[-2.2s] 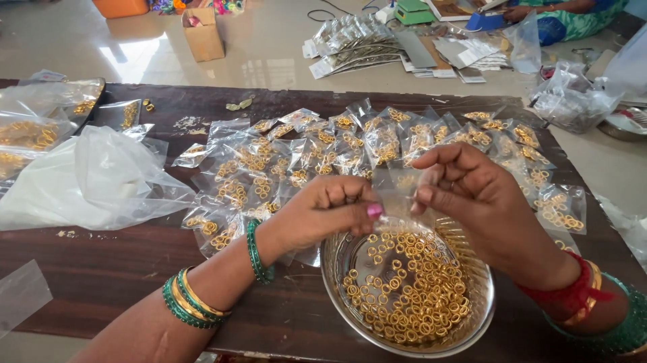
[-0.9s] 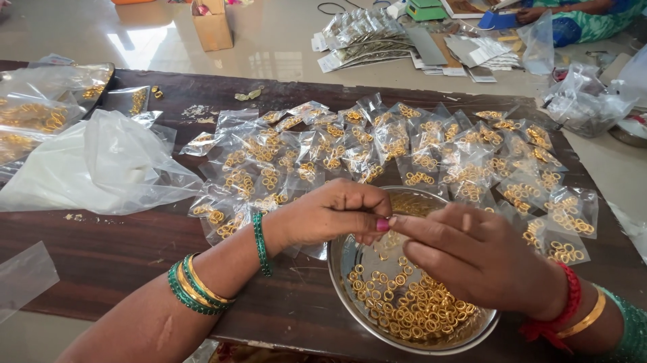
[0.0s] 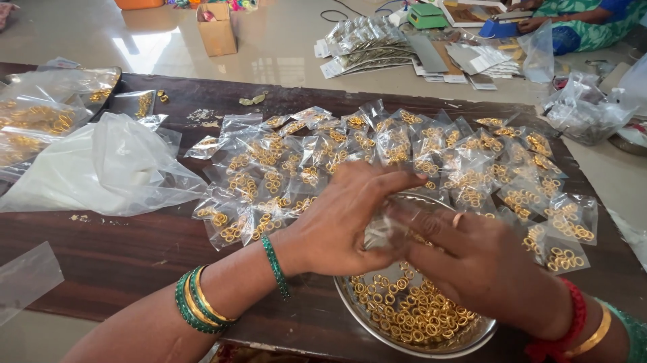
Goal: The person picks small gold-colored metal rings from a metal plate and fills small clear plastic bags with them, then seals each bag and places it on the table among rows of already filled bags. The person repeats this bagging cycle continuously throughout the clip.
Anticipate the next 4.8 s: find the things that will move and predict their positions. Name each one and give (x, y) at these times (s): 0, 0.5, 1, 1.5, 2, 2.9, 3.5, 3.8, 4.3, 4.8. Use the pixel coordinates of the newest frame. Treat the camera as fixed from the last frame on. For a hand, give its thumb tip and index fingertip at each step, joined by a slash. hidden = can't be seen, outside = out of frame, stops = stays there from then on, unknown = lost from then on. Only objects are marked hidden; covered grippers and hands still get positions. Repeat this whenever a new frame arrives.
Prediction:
small clear plastic bag: (382, 230) (375, 213) (378, 212) (374, 210) (376, 218) (379, 220) (378, 221) (383, 222) (384, 223) (377, 229)
pinch of small gold rings: hidden hidden hidden (404, 267) (427, 216) (425, 209) (424, 211) (433, 207) (428, 215) (422, 209)
left hand: (398, 257)/(417, 178) (385, 233)/(406, 195) (389, 237)/(409, 198) (383, 239)/(404, 195) (388, 249)/(404, 205) (390, 254)/(410, 210) (388, 255)/(408, 209) (392, 262)/(417, 204) (396, 265)/(415, 201) (394, 270)/(411, 213)
right hand: (411, 259)/(394, 229) (421, 257)/(427, 241) (415, 339)/(374, 314) (414, 284)/(402, 273) (440, 217)/(435, 201) (435, 217)/(432, 197) (433, 221)/(431, 201) (443, 216)/(446, 195) (437, 227)/(441, 207) (436, 216)/(439, 197)

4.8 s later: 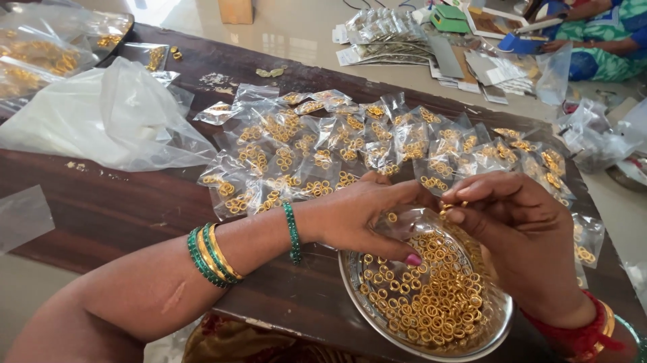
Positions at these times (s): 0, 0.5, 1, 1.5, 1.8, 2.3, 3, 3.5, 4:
pinch of small gold rings: (448, 209) (445, 210) (440, 210) (394, 217) (392, 217) (395, 214) (393, 213) (393, 218) (392, 221)
pinch of small gold rings: hidden hidden hidden hidden hidden (424, 303) (447, 220) (437, 226) (432, 226)
left hand: (411, 266)/(433, 211) (413, 264)/(436, 211) (413, 260)/(434, 208) (412, 261)/(420, 211) (414, 259)/(434, 211) (415, 253)/(434, 204) (417, 255)/(430, 202) (413, 261)/(432, 211) (411, 264)/(433, 216)
right hand: (460, 217)/(469, 198) (460, 216)/(468, 198) (457, 219)/(463, 202) (441, 229)/(442, 211) (462, 215)/(460, 197) (430, 312)/(420, 297) (452, 238)/(447, 221) (443, 234)/(443, 218) (441, 233)/(438, 220)

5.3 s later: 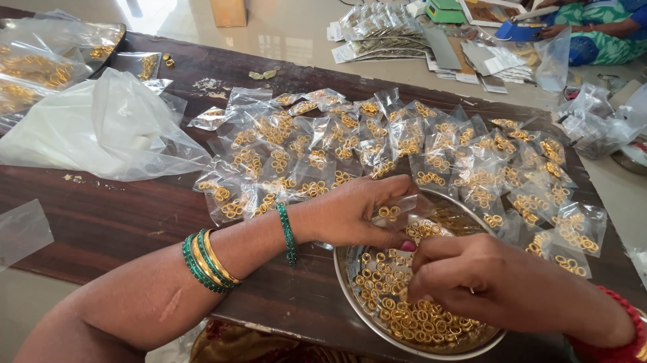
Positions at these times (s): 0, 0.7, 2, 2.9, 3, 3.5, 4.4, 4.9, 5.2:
small clear plastic bag: (395, 213) (396, 218) (398, 217) (396, 215) (398, 217) (485, 142) (523, 198) hidden hidden
left hand: (408, 250)/(419, 208) (405, 258)/(410, 215) (406, 252)/(418, 208) (400, 250)/(410, 216) (398, 247)/(411, 220) (388, 168)/(389, 140) (389, 189)/(400, 163) (341, 129)/(344, 125) (328, 141)/(316, 140)
right hand: (433, 301)/(418, 300) (442, 222)/(436, 209) (426, 316)/(423, 312) (451, 219)/(430, 206) (445, 227)/(423, 210) (507, 144)/(516, 132) (515, 197)/(526, 197) (526, 185)/(543, 189) (517, 183)/(528, 188)

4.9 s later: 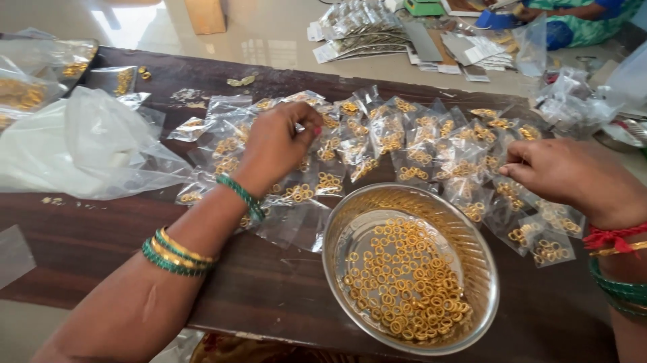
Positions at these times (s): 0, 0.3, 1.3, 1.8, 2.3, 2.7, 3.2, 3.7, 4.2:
small clear plastic bag: (308, 227) (308, 227) (312, 234) (350, 117) (400, 209) (400, 227) (402, 224) (389, 227) (379, 226)
left hand: (317, 132)/(319, 128) (305, 145)/(293, 144) (320, 224)/(334, 200) (332, 131)/(319, 132) (385, 215)/(380, 203) (387, 215)/(379, 209) (389, 223)/(385, 204) (385, 217)/(374, 207) (387, 212)/(377, 208)
right hand: (505, 173)/(522, 175) (496, 172)/(508, 176) (487, 170)/(493, 167) (475, 139)/(474, 137) (411, 216)/(402, 210) (411, 220)/(408, 227) (419, 211)/(412, 204) (405, 225)/(397, 208) (399, 241)/(397, 231)

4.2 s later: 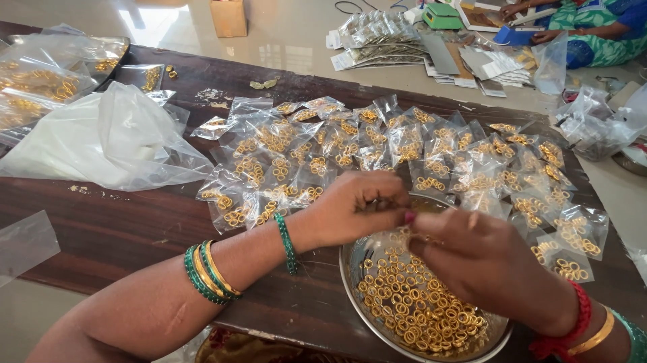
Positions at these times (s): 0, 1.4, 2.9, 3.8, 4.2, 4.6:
small clear plastic bag: (398, 232) (393, 226) (395, 218) (393, 221) stops
pinch of small gold rings: hidden hidden (429, 235) (428, 222) (474, 201) (455, 206)
left hand: (407, 219)/(397, 214) (398, 248)/(424, 213) (399, 245)/(416, 210) (403, 252)/(417, 213) (403, 260)/(423, 217) (404, 262)/(423, 215)
right hand: (418, 247)/(417, 238) (432, 262)/(403, 242) (444, 235)/(439, 228) (445, 220)/(437, 218) (472, 209)/(467, 187) (459, 206)/(444, 201)

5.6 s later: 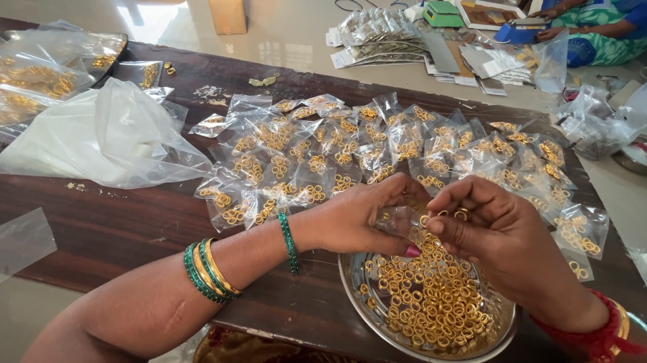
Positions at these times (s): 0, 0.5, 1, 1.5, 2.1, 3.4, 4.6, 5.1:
pinch of small gold rings: (443, 216) (429, 213) (423, 225) (436, 214) (452, 201) hidden (379, 220) (379, 222)
left hand: (412, 257)/(424, 197) (413, 259)/(423, 201) (413, 259)/(425, 201) (412, 262)/(425, 203) (407, 261)/(431, 201) (403, 248)/(425, 188) (401, 258)/(423, 194) (396, 259)/(422, 203)
right hand: (441, 222)/(435, 211) (454, 210)/(437, 209) (438, 228)/(431, 222) (447, 224)/(438, 208) (461, 201)/(444, 199) (460, 232)/(443, 229) (464, 211)/(455, 207) (418, 232)/(414, 214)

